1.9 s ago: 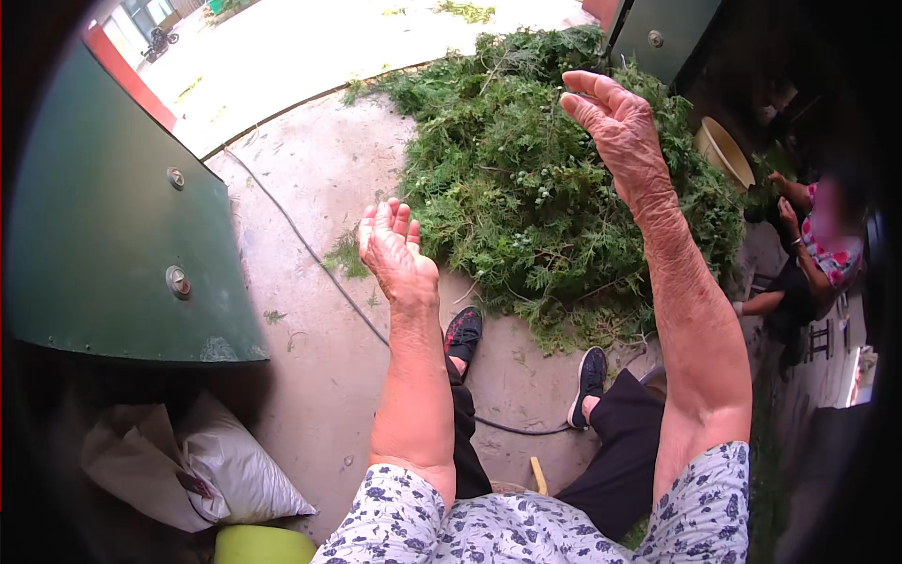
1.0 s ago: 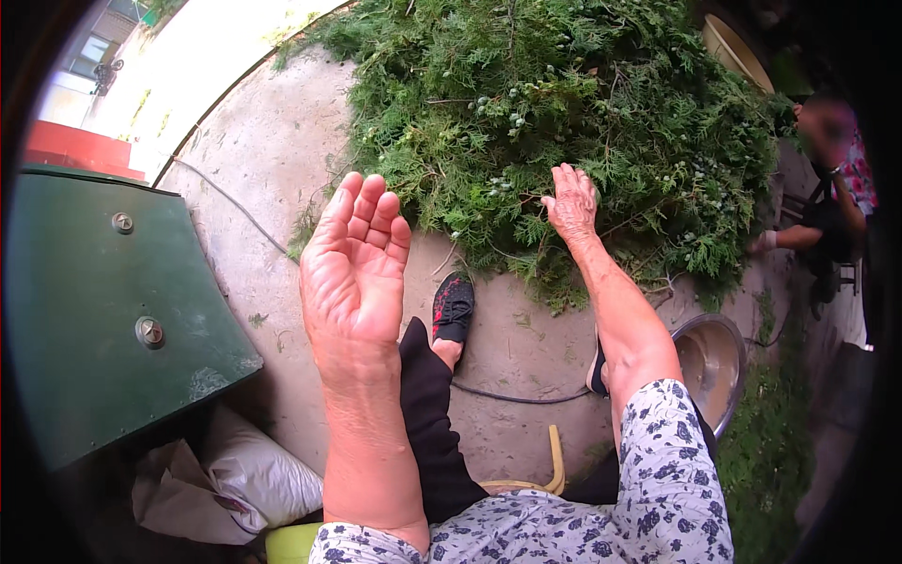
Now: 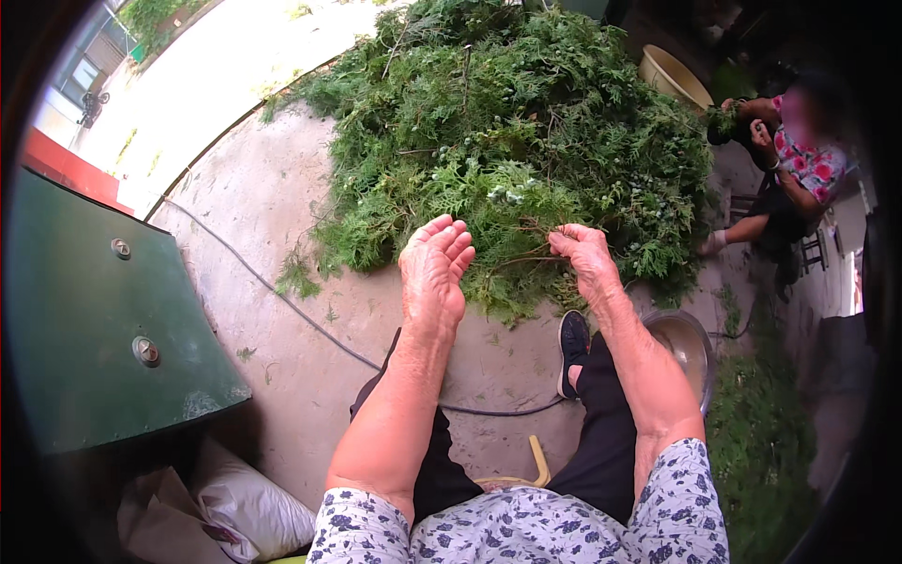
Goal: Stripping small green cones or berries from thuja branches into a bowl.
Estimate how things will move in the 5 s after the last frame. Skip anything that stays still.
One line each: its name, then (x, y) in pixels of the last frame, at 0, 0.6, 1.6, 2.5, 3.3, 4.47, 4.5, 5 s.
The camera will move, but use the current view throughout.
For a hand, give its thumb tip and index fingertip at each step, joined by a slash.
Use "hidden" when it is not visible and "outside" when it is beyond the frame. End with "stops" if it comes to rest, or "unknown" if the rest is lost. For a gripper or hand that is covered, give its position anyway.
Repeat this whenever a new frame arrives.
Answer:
thuja sprig with green cones: (510, 214) (549, 209) (568, 227) (586, 251) (582, 246) (589, 238) (585, 232) (588, 245)
left hand: (450, 226)/(446, 217) (540, 222)/(525, 201) (576, 237)/(570, 225) (580, 241)/(574, 233) (589, 261)/(586, 257) (581, 249)/(570, 255) (579, 249)/(569, 257) (582, 254)/(569, 266)
right hand: (548, 234)/(547, 240) (589, 231)/(580, 237) (593, 235)/(600, 219) (612, 236)/(596, 225) (598, 240)/(589, 243) (623, 227)/(612, 229) (635, 223)/(623, 225) (587, 240)/(587, 230)

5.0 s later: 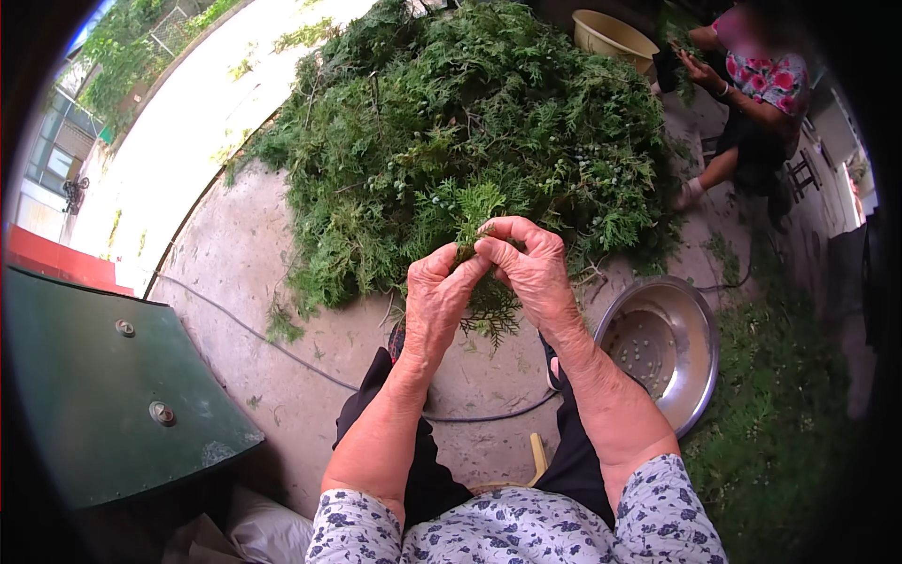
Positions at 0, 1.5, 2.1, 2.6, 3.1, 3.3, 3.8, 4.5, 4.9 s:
thuja sprig with green cones: (481, 247) (488, 268) (487, 275) (491, 270) (491, 268) (490, 280) (494, 292) (432, 223) (442, 221)
handful of small green cones: hidden hidden hidden hidden hidden (525, 247) (537, 274) hidden hidden
left hand: (484, 256)/(477, 271) (478, 253)/(471, 276) (473, 252)/(467, 274) (481, 253)/(483, 253) (484, 251)/(484, 263) (491, 257)/(485, 263) (494, 256)/(499, 255) (387, 228)/(400, 225) (388, 230)/(400, 221)
right hand: (481, 242)/(485, 230) (503, 245)/(489, 232) (493, 246)/(487, 234) (491, 253)/(485, 235) (519, 227)/(510, 226) (493, 248)/(493, 234) (534, 225)/(517, 236) (657, 341)/(654, 338) (560, 260)/(553, 258)

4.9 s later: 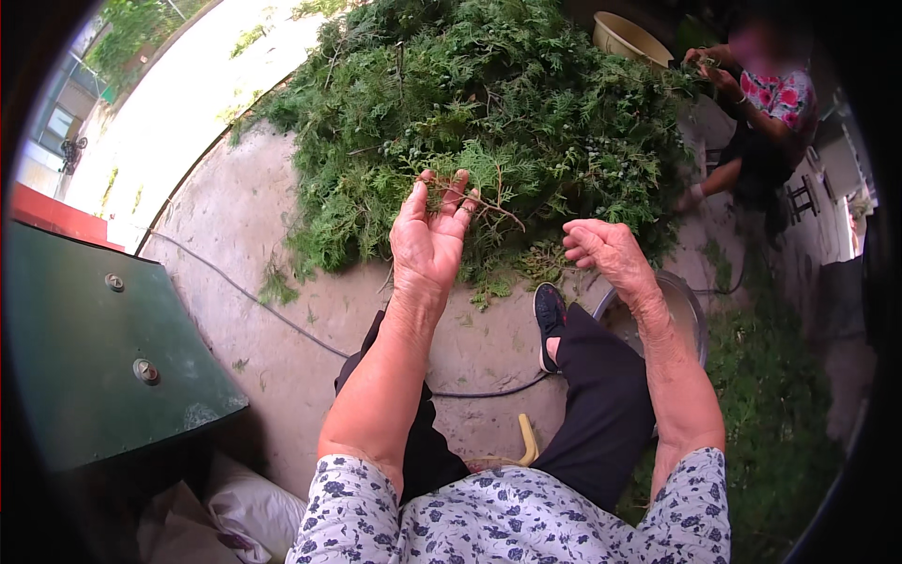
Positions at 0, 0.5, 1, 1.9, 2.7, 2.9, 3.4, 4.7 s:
thuja sprig with green cones: (468, 180) (474, 165) (492, 349) hidden hidden hidden hidden hidden
thuja sprig with long bare stem: hidden hidden hidden (439, 268) (437, 196) (467, 205) (490, 222) (495, 220)
left hand: (414, 184)/(426, 177) (450, 202)/(459, 200) (281, 209)/(286, 205) (276, 206)/(284, 200) (449, 202)/(459, 200) (471, 210)/(477, 209) (518, 246)/(511, 231) (513, 227)/(506, 236)
right hand: (576, 232)/(567, 232) (533, 193)/(527, 197) (502, 305)/(501, 307) (417, 271)/(422, 271) (472, 288)/(470, 270) (521, 220)/(529, 201) (520, 229)/(524, 219) (526, 230)/(527, 215)

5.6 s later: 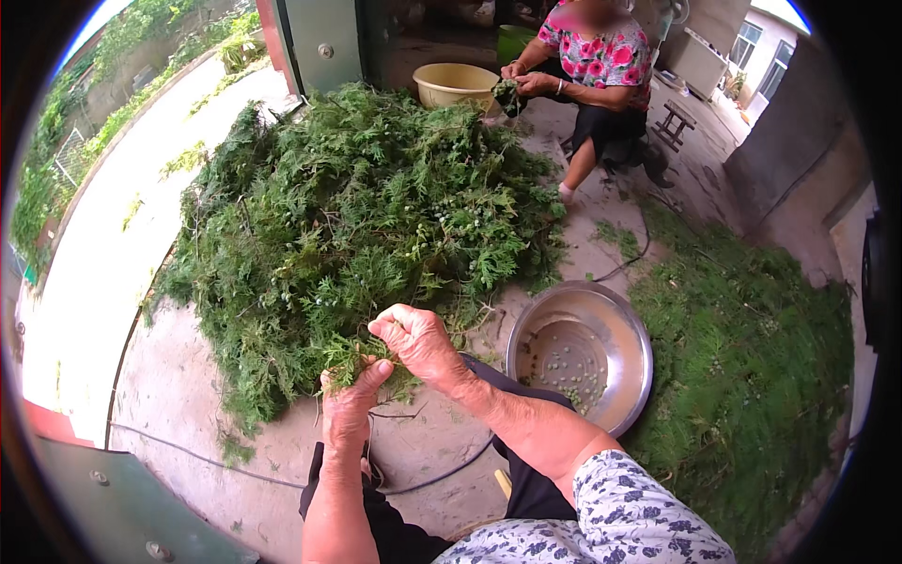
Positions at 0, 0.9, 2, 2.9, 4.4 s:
thuja sprig with long bare stem: (352, 360) (339, 354) (334, 353) (323, 354) (387, 314)
left hand: (391, 362)/(376, 355) (305, 339)/(313, 349) (294, 344)/(305, 343) (283, 344)/(299, 343) (271, 349)/(273, 341)
right hand: (376, 324)/(383, 326) (422, 342)/(420, 353) (452, 380)/(449, 342) (404, 379)/(390, 378) (451, 293)/(448, 297)

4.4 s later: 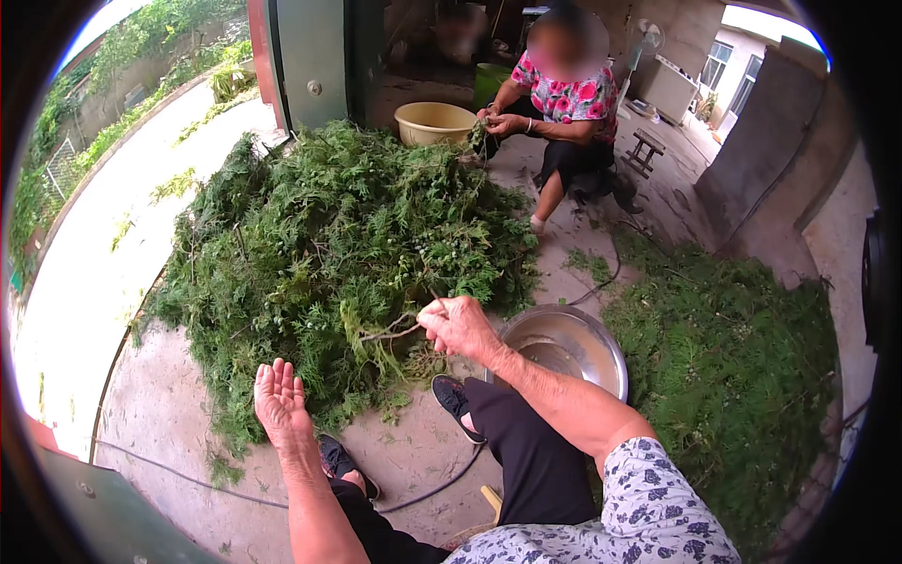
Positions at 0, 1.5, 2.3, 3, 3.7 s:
thuja sprig with long bare stem: (369, 333) (219, 296) hidden hidden hidden
leafy thuja branch with green cones: hidden hidden (347, 342) (348, 326) (398, 419)
left hand: (263, 368)/(263, 362) (251, 380)/(240, 381) (258, 377)/(259, 373) (280, 366)/(280, 360) (377, 425)/(373, 405)
right hand: (425, 312)/(423, 316) (296, 317)/(300, 295) (383, 355)/(380, 350) (374, 351)/(375, 360) (406, 466)/(400, 474)

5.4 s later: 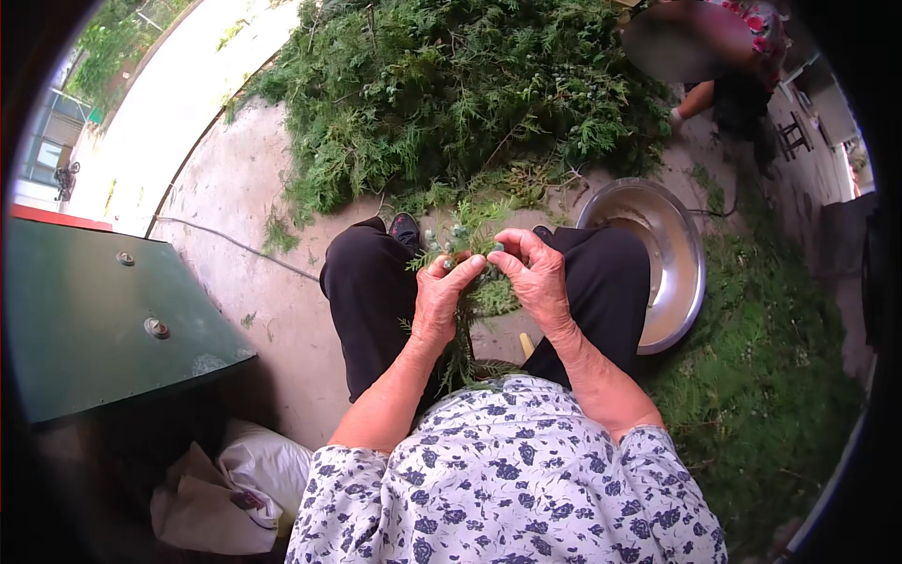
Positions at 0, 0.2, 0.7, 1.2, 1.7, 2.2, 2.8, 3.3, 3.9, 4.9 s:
leafy thuja branch with green cones: (462, 257) (462, 268) (462, 268) (479, 285) (481, 286) (464, 277) (469, 270) (474, 275) (478, 287) (467, 269)
handful of small green cones: hidden hidden (525, 230) (526, 239) (527, 247) (527, 255) hidden hidden (517, 280) hidden
left hand: (477, 261)/(472, 256) (479, 269)/(474, 261) (483, 275)/(479, 270) (494, 284)/(477, 296) (491, 283)/(486, 292) (476, 274)/(470, 261) (486, 280)/(476, 259) (483, 286)/(474, 256) (483, 288)/(473, 265) (470, 253)/(463, 251)
right hand: (494, 257)/(500, 244) (496, 260)/(493, 250) (540, 218)/(532, 215) (484, 263)/(487, 247) (486, 262)/(482, 251) (530, 230)/(521, 236) (475, 283)/(483, 261) (476, 269)/(476, 270) (516, 245)/(507, 254) (478, 285)/(481, 264)

